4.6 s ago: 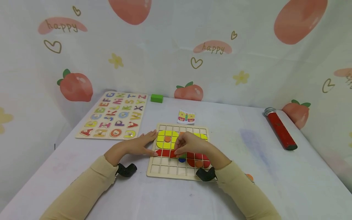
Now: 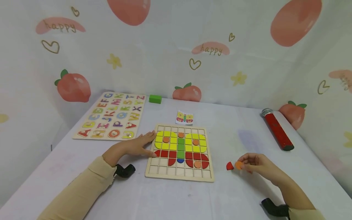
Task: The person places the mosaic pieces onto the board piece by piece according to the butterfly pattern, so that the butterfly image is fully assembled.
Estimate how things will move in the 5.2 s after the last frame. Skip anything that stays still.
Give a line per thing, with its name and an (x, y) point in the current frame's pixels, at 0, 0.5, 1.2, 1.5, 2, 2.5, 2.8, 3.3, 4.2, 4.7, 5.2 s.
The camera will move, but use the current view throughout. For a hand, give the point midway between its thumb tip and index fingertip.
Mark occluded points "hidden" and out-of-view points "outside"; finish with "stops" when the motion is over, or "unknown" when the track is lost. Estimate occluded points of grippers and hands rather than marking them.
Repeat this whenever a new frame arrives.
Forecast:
orange round mosaic piece: (239, 166) (213, 156) (178, 151) (167, 155) (165, 160) stops
right hand: (239, 165) (211, 156) (176, 150) (165, 154) (164, 158) (168, 158) (186, 156) (215, 155) (227, 166) (227, 168) (227, 170)

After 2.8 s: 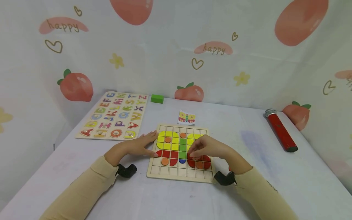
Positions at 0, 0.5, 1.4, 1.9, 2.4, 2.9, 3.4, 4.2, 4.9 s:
red quarter-circle mosaic piece: (230, 168) (230, 168) (232, 167) (232, 167) (233, 167) (221, 161) (191, 155) (159, 159) (157, 160)
right hand: (187, 156) (217, 156) (229, 168) (229, 169) (229, 171) (218, 164) (190, 156) (155, 157) (155, 159)

